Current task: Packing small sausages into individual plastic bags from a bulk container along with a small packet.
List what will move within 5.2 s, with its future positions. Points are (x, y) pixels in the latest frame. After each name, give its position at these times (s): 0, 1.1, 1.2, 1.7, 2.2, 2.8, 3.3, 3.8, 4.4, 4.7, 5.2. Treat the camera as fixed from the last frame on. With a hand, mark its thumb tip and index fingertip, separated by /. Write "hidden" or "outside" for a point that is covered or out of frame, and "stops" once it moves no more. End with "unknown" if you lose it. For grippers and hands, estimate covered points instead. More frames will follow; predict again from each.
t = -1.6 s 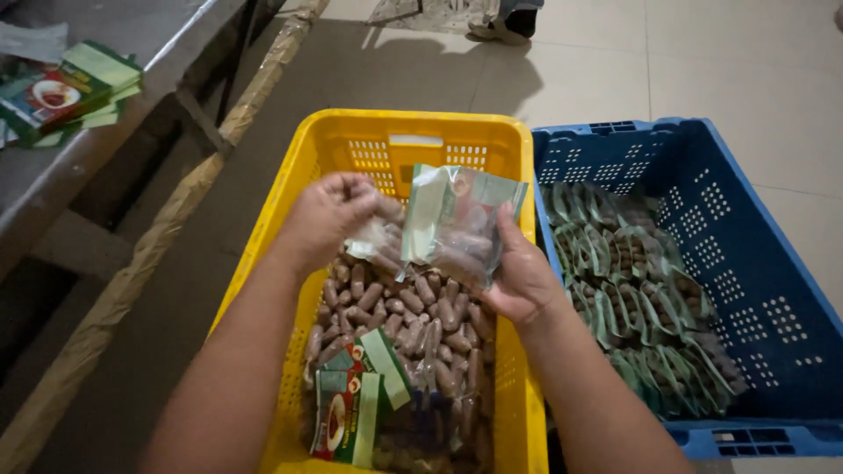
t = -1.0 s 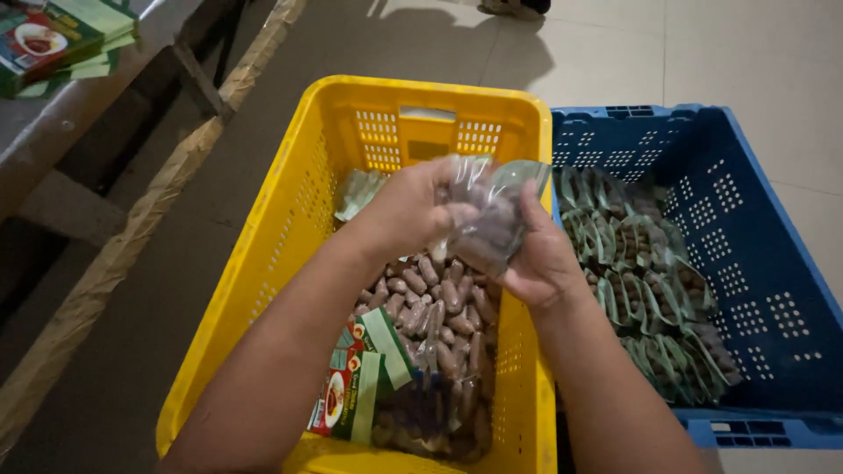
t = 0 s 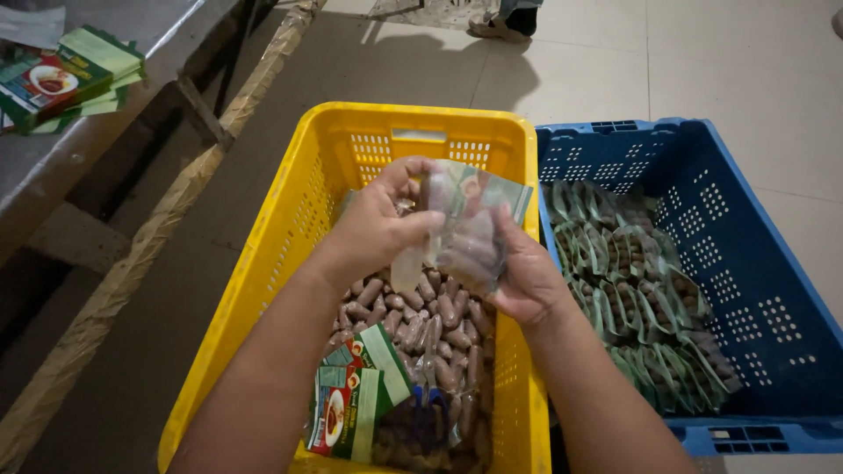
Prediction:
green printed plastic bag: (472, 224) (481, 222) (480, 222) (473, 221) (475, 237) (496, 208) (485, 221) (468, 237) (477, 237) (477, 241) (472, 236)
sausage string in clear casing: (411, 244) (423, 294) (433, 322) (385, 225) (424, 256) (439, 278) (417, 291) (387, 261) (423, 258) (424, 268) (409, 257)
left hand: (450, 232)/(444, 180) (446, 279)/(437, 281) (463, 308)/(444, 301) (412, 214)/(401, 201) (456, 225)/(439, 221) (461, 261)/(455, 261) (442, 265)/(440, 257) (415, 252)/(415, 236) (463, 238)/(462, 220) (472, 248)/(467, 223) (444, 237)/(440, 214)
right hand: (508, 194)/(462, 194) (529, 183)/(480, 189) (533, 182)/(477, 188) (521, 193)/(476, 197) (489, 209)/(470, 211) (530, 182)/(503, 179) (571, 177)/(490, 182) (502, 203)/(465, 208) (502, 198)/(465, 201) (514, 190)/(466, 202) (523, 192)/(473, 206)

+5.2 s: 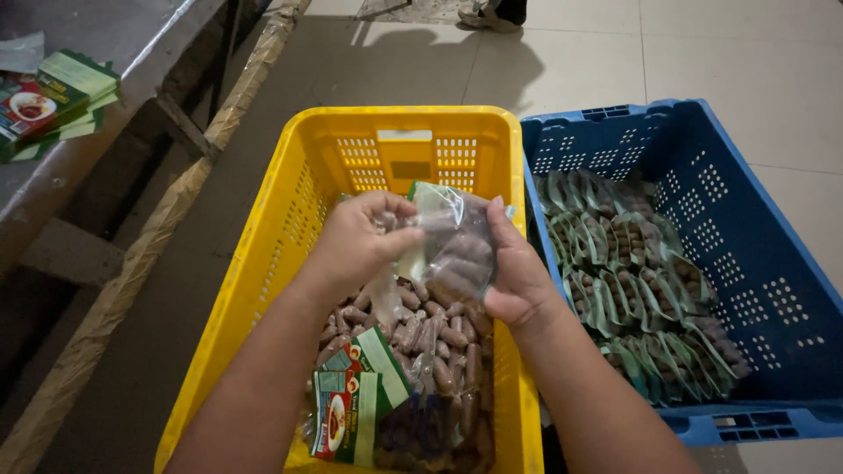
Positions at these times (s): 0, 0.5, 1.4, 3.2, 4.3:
green printed plastic bag: (452, 244) (453, 248) (462, 251) (462, 229) (457, 227)
sausage string in clear casing: (387, 270) (399, 233) hidden hidden hidden
left hand: (422, 247)/(418, 224) (424, 245)/(420, 213) (435, 226)/(427, 241) outside/(106, 440) (446, 236)/(429, 227)
right hand: (501, 196)/(453, 212) (487, 193)/(444, 214) (461, 213)/(443, 225) (496, 189)/(479, 196) (503, 190)/(468, 195)

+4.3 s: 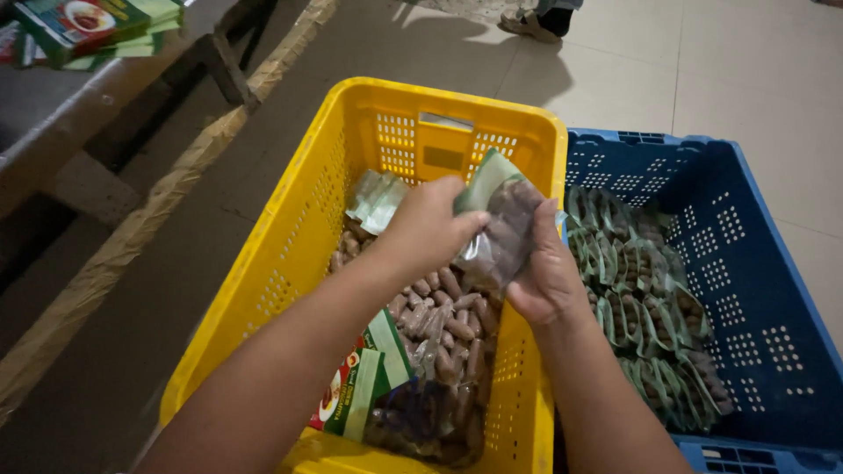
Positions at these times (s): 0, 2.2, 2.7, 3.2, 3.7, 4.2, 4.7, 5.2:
green printed plastic bag: (498, 221) (421, 222) stops
green printed plastic bag: (383, 345) (383, 345) (383, 345) (387, 319) (439, 276) (481, 259) (479, 245) (477, 261)
left hand: (487, 228)/(468, 216) outside/(66, 467) (373, 318)/(377, 301) (373, 312)/(375, 304) (444, 246)/(435, 228) (482, 254)/(472, 240) (419, 305)/(408, 300) (441, 241)/(439, 205)
right hand: (555, 191)/(515, 191) (531, 197)/(523, 192) (490, 226)/(496, 183) (458, 260)/(452, 229) (450, 264)/(456, 268) (496, 224)/(504, 246) (510, 236)/(492, 202) (505, 230)/(491, 206)

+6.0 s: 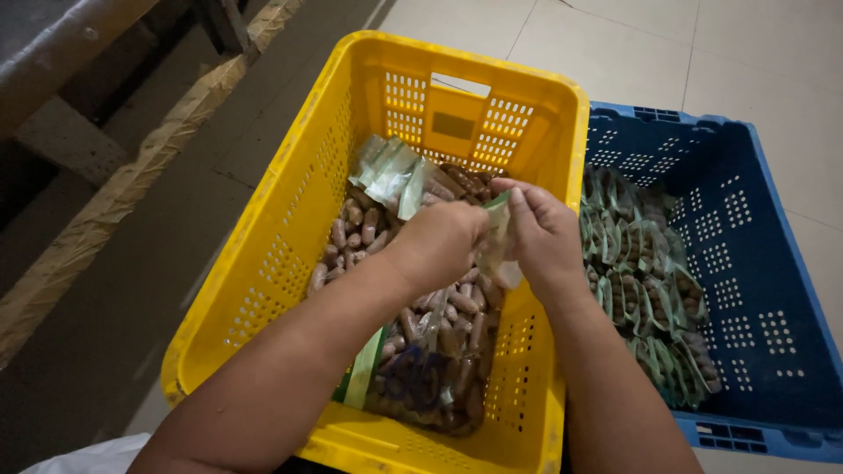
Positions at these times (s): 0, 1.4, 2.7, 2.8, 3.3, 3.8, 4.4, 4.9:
green printed plastic bag: (498, 240) (518, 178) (512, 214) (519, 217) (516, 193) (512, 196) (499, 218) (532, 214)
left hand: (471, 244)/(472, 246) (440, 289)/(438, 286) (486, 227)/(470, 231) (484, 225)/(471, 228) (431, 233)/(421, 235) (398, 260)/(392, 254) (459, 218)/(447, 215) (508, 213)/(493, 216)
right hand: (518, 195)/(493, 185) (536, 173)/(519, 188) (523, 197)/(501, 198) (516, 198)/(503, 197) (571, 163)/(509, 168) (572, 176)/(511, 175) (514, 210)/(496, 194) (540, 183)/(512, 185)

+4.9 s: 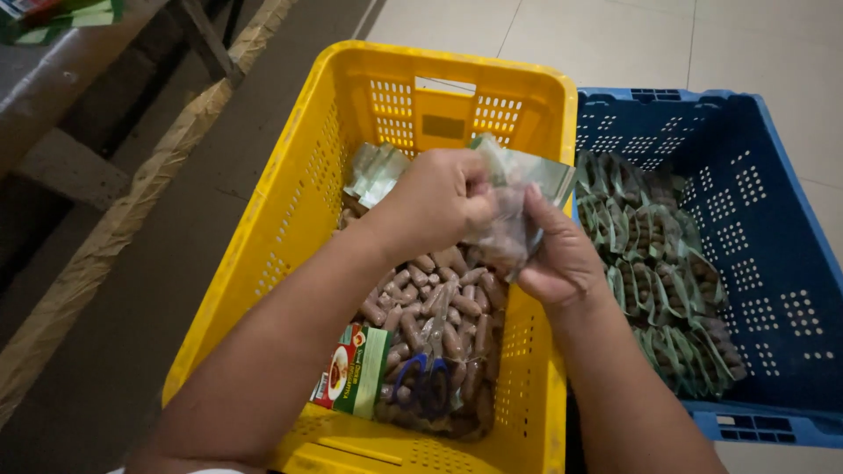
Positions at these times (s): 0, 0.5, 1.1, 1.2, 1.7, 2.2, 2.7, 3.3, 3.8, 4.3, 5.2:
green printed plastic bag: (516, 204) (513, 177) (508, 192) (504, 194) (509, 205) (529, 215) (524, 190) (507, 189) (507, 207) (522, 218) (523, 205)
sausage string in clear casing: hidden hidden (370, 192) (378, 169) (445, 219) (386, 230) (351, 237) (369, 218) (437, 216) (449, 243) (341, 236)
left hand: (497, 204)/(481, 209) (406, 241)/(392, 236) (391, 181)/(383, 144) (392, 151)/(391, 124) (489, 179)/(476, 184) (488, 181)/(497, 177) (404, 204)/(376, 208) (378, 226)/(366, 224) (458, 193)/(453, 182) (471, 199)/(459, 204) (344, 216)/(332, 216)
right hand: (529, 171)/(501, 176) (578, 152)/(516, 152) (586, 158)/(525, 169) (575, 164)/(512, 169) (537, 171)/(488, 180) (530, 180)/(498, 180) (570, 166)/(525, 163) (542, 167)/(506, 179) (522, 169)/(490, 176) (504, 186)/(485, 190) (519, 177)/(497, 181)

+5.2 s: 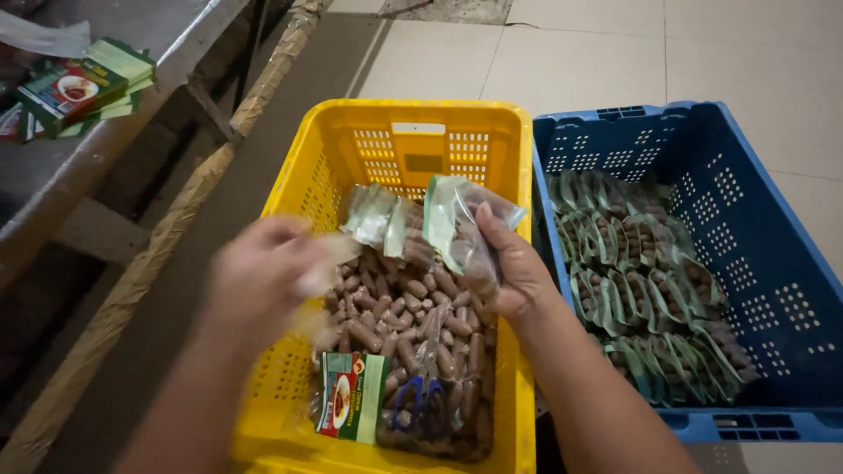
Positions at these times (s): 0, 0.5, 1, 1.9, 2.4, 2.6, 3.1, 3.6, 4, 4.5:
green printed plastic bag: (465, 232) (461, 238) (437, 243) (426, 249) (405, 240) (410, 251) (429, 225) stops
green printed plastic bag: (350, 396) (350, 396) (350, 396) (350, 396) (350, 396) (350, 396) (350, 396) (350, 396) (367, 344) (348, 302)
right hand: (482, 207)/(467, 212) (508, 187)/(483, 203) (516, 190)/(480, 197) (498, 187)/(473, 220) (522, 193)/(475, 193) (570, 187)/(524, 185) (557, 186)/(533, 185) (520, 193)/(510, 186) (494, 207)/(487, 199) (422, 284)/(415, 245)

